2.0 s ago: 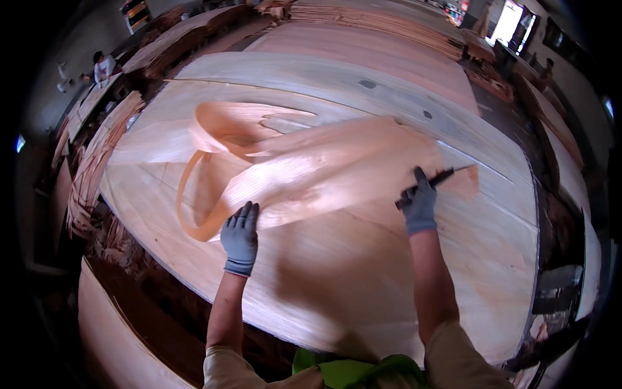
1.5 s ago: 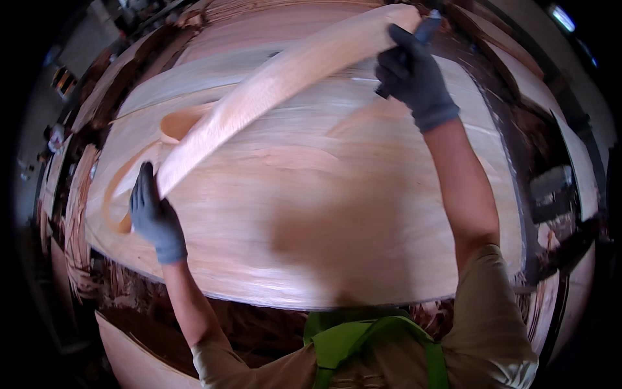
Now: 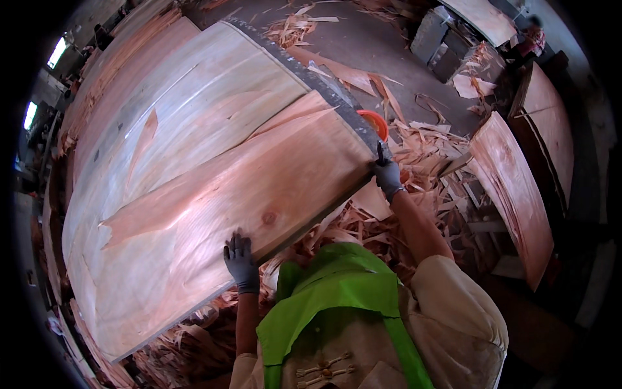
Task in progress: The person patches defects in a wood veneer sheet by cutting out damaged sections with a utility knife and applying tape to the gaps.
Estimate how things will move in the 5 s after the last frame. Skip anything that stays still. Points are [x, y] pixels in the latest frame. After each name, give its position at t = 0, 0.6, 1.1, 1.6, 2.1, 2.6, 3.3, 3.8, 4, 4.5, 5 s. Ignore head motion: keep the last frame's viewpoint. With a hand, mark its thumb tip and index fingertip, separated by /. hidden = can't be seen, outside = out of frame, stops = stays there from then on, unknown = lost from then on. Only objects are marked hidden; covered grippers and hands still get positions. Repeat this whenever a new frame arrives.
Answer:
black utility knife: [380, 154] [382, 152] [271, 195] [354, 149] [302, 199] [297, 203] [330, 173] [328, 174] [341, 186] [336, 177] [331, 168]
long pink veneer sheet: [228, 180] [225, 183] [227, 176] [227, 176] [227, 176] [227, 176] [227, 176] [214, 187] [233, 217] [224, 231] [152, 251]
left hand: [249, 252]/[247, 240] [269, 247]/[258, 233] [269, 214]/[252, 203] [269, 219]/[262, 203] [272, 216]/[260, 202] [288, 206]/[280, 190] [291, 204]/[283, 186] [212, 193]/[210, 189] [244, 240]/[239, 236] [235, 221]/[225, 206] [120, 259]/[121, 259]
right hand: [370, 166]/[377, 150] [379, 159]/[387, 154] [275, 202]/[270, 194] [353, 153]/[351, 150] [311, 209]/[308, 201] [305, 209]/[305, 204] [336, 181]/[329, 175] [332, 182]/[334, 180] [332, 182]/[332, 176] [334, 180]/[332, 172] [333, 175]/[337, 174]

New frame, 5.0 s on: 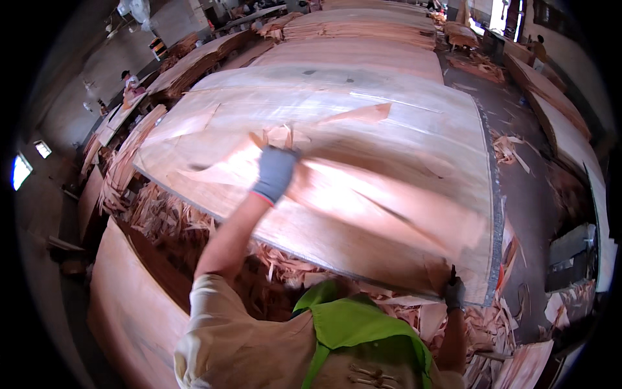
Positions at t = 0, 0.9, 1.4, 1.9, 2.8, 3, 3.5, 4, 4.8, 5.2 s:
black utility knife: [453, 275] [429, 340] [410, 375] outside [487, 282] [485, 288] [488, 260] hidden hidden hidden
long pink veneer sheet: [316, 185] [259, 90] [260, 120] stops
white tape strip: hidden hidden hidden hidden hidden hidden hidden [488, 276] [521, 273] [539, 300]
left hand: [292, 157]/[292, 158] [236, 97]/[228, 81] [381, 197]/[392, 179] [460, 287]/[467, 282] [414, 254]/[422, 246] [407, 270]/[413, 260] [459, 309]/[461, 299] [486, 319]/[486, 312] [551, 279]/[552, 275] [527, 310]/[525, 307]
right hand: [450, 281]/[451, 282] [401, 383]/[403, 383] [404, 376]/[410, 373] outside [484, 283]/[482, 278] [480, 289]/[478, 285] [485, 257]/[483, 257] [497, 259]/[495, 263] [563, 321]/[558, 325] [553, 294]/[551, 297]

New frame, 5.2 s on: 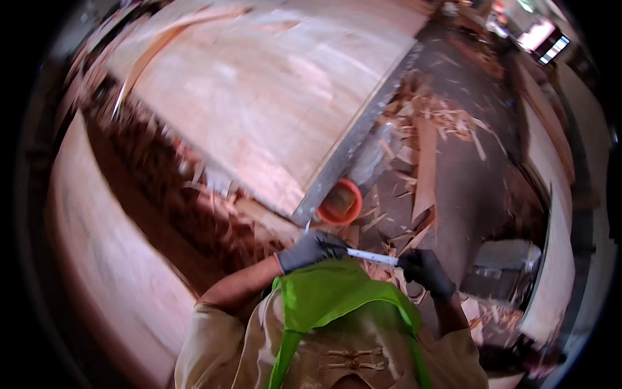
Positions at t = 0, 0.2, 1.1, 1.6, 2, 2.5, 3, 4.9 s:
black utility knife: hidden hidden hidden [365, 200] [349, 204] [350, 202] [417, 188] hidden
white tape strip: [372, 257] [367, 254] [407, 212] [384, 196] [376, 200] [273, 257] [401, 195] [509, 172]
left hand: [342, 254]/[345, 252] [332, 257]/[332, 255] [331, 230]/[330, 228] [329, 210]/[322, 211] [320, 226]/[316, 229] [161, 333]/[163, 336] [397, 205]/[391, 200] [343, 262]/[336, 256]
right hand: [402, 263]/[399, 266] [404, 255]/[406, 257] [478, 191]/[480, 191] [368, 193]/[363, 197] [347, 205]/[342, 203] [350, 200]/[346, 199] [406, 190]/[396, 186] [587, 136]/[585, 142]

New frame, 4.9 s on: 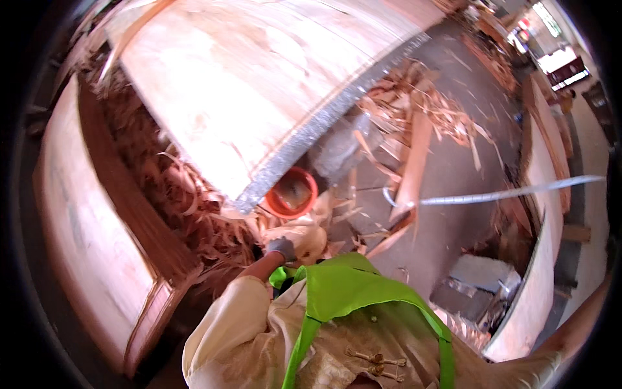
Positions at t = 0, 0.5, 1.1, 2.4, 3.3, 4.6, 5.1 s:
black utility knife: hidden [328, 249] [321, 263] [171, 168] [180, 155] [207, 190] [220, 183]
white tape strip: [496, 195] [292, 256] [135, 223] [171, 146] [188, 145] [210, 179] [197, 134]
left hand: [294, 254]/[289, 246] [275, 252]/[289, 246] [54, 185]/[58, 184] [165, 99]/[171, 97] [191, 118]/[206, 120] [234, 165]/[252, 168] [219, 148]/[235, 148]
right hand: [609, 177]/[604, 184] [301, 264]/[298, 264] [314, 267]/[317, 271] [170, 159]/[171, 162] [179, 150]/[183, 149] [206, 184]/[203, 185] [218, 171]/[214, 174]

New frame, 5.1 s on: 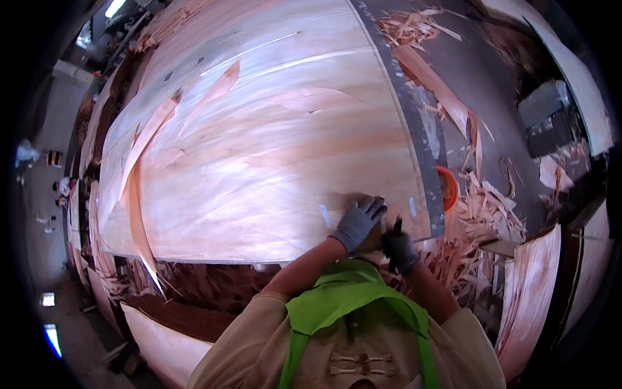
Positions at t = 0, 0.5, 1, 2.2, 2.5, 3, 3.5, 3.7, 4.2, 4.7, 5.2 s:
black utility knife: [396, 238] [346, 201] [307, 108] [371, 122] [385, 128] [358, 148] [353, 131] [350, 131] [350, 148] [239, 181] [204, 155]
white tape strip: [365, 228] [322, 202] [313, 160] [339, 184] [348, 187] [342, 206] [327, 193] [341, 189] [352, 212] [251, 209] [208, 176]
left hand: [370, 219]/[383, 205] [285, 148]/[294, 135] [274, 111]/[280, 96] [324, 103]/[335, 96] [354, 113]/[365, 105] [357, 113]/[370, 109] [304, 127]/[304, 113] [314, 118]/[313, 101] [335, 123]/[338, 118] [223, 162]/[225, 154] [190, 155]/[194, 148]
right hand: [385, 233]/[383, 239] [338, 201]/[336, 200] [294, 102]/[296, 107] [361, 116]/[360, 116] [376, 115]/[376, 120] [350, 136]/[349, 137] [340, 122]/[342, 127] [339, 120]/[340, 124] [340, 138]/[339, 140] [235, 181]/[236, 183] [198, 149]/[199, 150]

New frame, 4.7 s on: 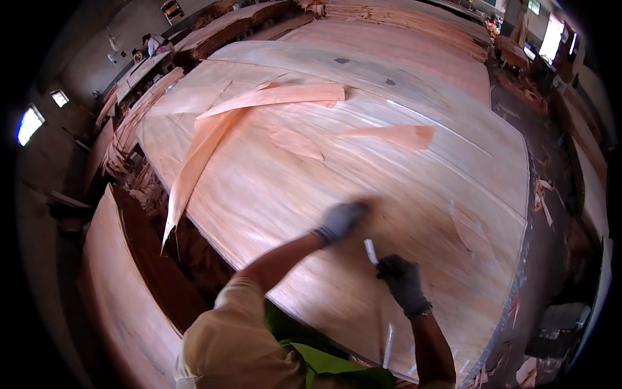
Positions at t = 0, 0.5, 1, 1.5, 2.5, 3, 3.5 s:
black utility knife: [387, 270] [339, 184] [319, 188] [313, 151] [274, 153] [305, 180] [392, 295]
white tape strip: [381, 306] [326, 208] [301, 207] [304, 184] [263, 162] [281, 201] [332, 261]
left hand: [360, 216]/[365, 207] [317, 163]/[325, 160] [326, 172]/[335, 166] [290, 140]/[299, 131] [271, 141]/[279, 136] [292, 165]/[297, 159] [241, 136]/[234, 109]
right hand: [382, 266]/[383, 268] [335, 170]/[334, 171] [314, 182]/[311, 186] [306, 143]/[307, 149] [269, 147]/[269, 150] [299, 168]/[301, 171] [388, 289]/[394, 281]

